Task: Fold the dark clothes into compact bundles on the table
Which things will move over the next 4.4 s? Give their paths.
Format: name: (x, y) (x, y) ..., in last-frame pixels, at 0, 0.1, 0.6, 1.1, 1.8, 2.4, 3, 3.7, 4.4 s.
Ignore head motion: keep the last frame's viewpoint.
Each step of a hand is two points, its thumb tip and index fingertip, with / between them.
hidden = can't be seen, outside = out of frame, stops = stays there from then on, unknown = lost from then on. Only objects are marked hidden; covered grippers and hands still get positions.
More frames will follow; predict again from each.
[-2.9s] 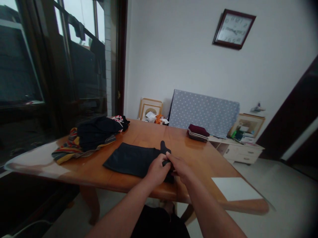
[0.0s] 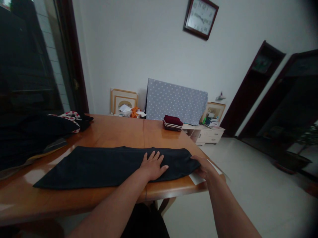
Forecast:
dark trousers: (122, 167) (122, 167) (120, 166) (117, 166) (116, 167) (117, 166) (115, 166) (105, 169) (107, 167)
left hand: (169, 166)/(165, 157) (171, 165)/(166, 156) (179, 169)/(174, 156) (161, 165)/(162, 158) (152, 162)/(156, 157) (152, 162)/(154, 156) (152, 178)/(158, 170) (131, 178)/(135, 175) (136, 183)/(141, 174)

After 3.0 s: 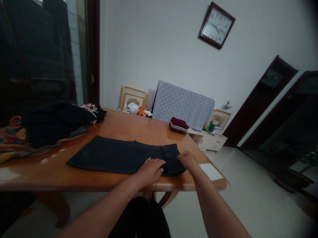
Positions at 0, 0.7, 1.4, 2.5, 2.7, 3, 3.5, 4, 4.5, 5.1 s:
dark trousers: (129, 157) (122, 158) stops
left hand: (162, 171)/(167, 165) (144, 168)/(147, 166) (148, 173)/(153, 166) (140, 164)/(144, 163) (140, 166)/(146, 163) (142, 171)/(152, 165) (147, 165)/(153, 162) (145, 169)/(154, 164) (143, 173)/(151, 170) (146, 175)/(151, 171)
right hand: (179, 157)/(181, 159) (152, 151)/(156, 154) (162, 154)/(161, 151) (156, 171)/(152, 167) (156, 169)/(153, 167) (164, 172)/(161, 170) (155, 175)/(155, 168) (163, 175)/(161, 171) (164, 176)/(162, 174) (166, 181)/(162, 175)

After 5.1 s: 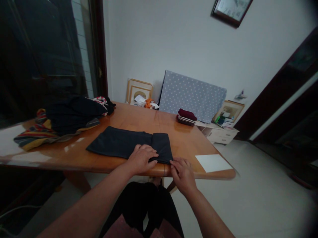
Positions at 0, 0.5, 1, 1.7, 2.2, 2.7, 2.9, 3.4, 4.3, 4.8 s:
dark trousers: (132, 144) (131, 143) (132, 144) (125, 143) (119, 145) (121, 144) (128, 146) (136, 148) stops
left hand: (156, 161)/(159, 158) (152, 157)/(156, 156) (152, 158)/(153, 153) (136, 157)/(139, 153) (120, 148)/(123, 148) (124, 149)/(127, 149) (129, 150)/(131, 150) (141, 142)/(144, 142) (146, 140)/(149, 136) (142, 138)/(145, 135)
right hand: (174, 167)/(170, 162) (168, 149)/(165, 144) (169, 151)/(172, 157) (149, 140)/(151, 134) (149, 140)/(150, 143) (142, 144)/(144, 146) (153, 145)/(154, 146) (150, 139)/(153, 140) (149, 146)/(149, 140) (147, 144)/(147, 137)

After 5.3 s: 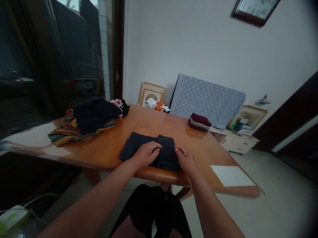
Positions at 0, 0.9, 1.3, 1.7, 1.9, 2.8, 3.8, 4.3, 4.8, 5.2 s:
dark trousers: (152, 151) (151, 151) (151, 151) (151, 152) (151, 152) (151, 151) (151, 152) (151, 151) (153, 151) (162, 151)
left hand: (158, 151)/(163, 149) (159, 160)/(163, 160) (159, 161)/(161, 163) (159, 161)/(160, 164) (158, 161)/(159, 163) (158, 163)/(160, 163) (150, 152)/(150, 155) (135, 147)/(128, 145) (136, 145)/(135, 144) (153, 136)/(153, 135)
right hand: (177, 149)/(174, 147) (171, 172)/(167, 164) (174, 170)/(171, 164) (172, 171)/(167, 167) (169, 172)/(164, 168) (178, 173)/(172, 167) (184, 174)/(180, 170) (175, 170)/(172, 163) (176, 172)/(174, 163) (176, 173)/(175, 162)

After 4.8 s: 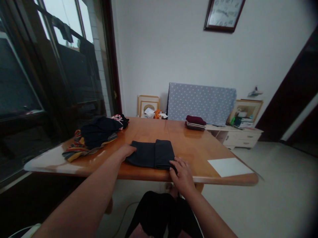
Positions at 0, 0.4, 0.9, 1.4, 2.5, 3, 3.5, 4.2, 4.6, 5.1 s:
dark trousers: (151, 155) (159, 152) (166, 153) (168, 154) (166, 153) (165, 152) (165, 152) (165, 152) (165, 154) (162, 154)
left hand: (137, 151)/(135, 151) (149, 141)/(149, 140) (170, 147)/(171, 144) (174, 141)/(172, 143) (168, 153)/(168, 155) (173, 162)/(177, 154) (174, 163)/(177, 156) (174, 165)/(177, 157) (164, 150)/(166, 147) (147, 152)/(148, 152)
right hand: (173, 169)/(171, 162) (174, 170)/(171, 161) (182, 163)/(180, 157) (187, 160)/(184, 156) (179, 151)/(179, 154) (173, 140)/(173, 140) (174, 139)/(172, 136) (171, 144)/(169, 143) (184, 153)/(182, 151) (176, 163)/(174, 157)

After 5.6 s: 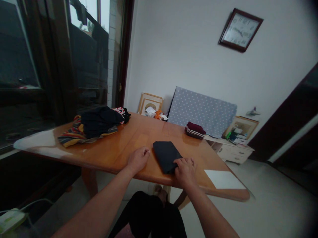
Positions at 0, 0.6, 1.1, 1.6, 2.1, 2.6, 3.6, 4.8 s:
dark trousers: (167, 157) (174, 155) (174, 156) (175, 157) (175, 157) (175, 157) (176, 156) (163, 158)
left hand: (150, 152)/(149, 155) (151, 154)/(152, 155) (152, 154)/(151, 156) (152, 155)/(151, 157) (153, 155)/(151, 157) (153, 156)/(151, 158) (165, 153)/(163, 147) (148, 150)/(147, 145)
right hand: (180, 168)/(175, 163) (182, 167)/(179, 161) (186, 166)/(184, 160) (199, 165)/(198, 160) (201, 166)/(201, 162) (201, 166)/(202, 163) (188, 158)/(189, 157) (171, 162)/(175, 155)

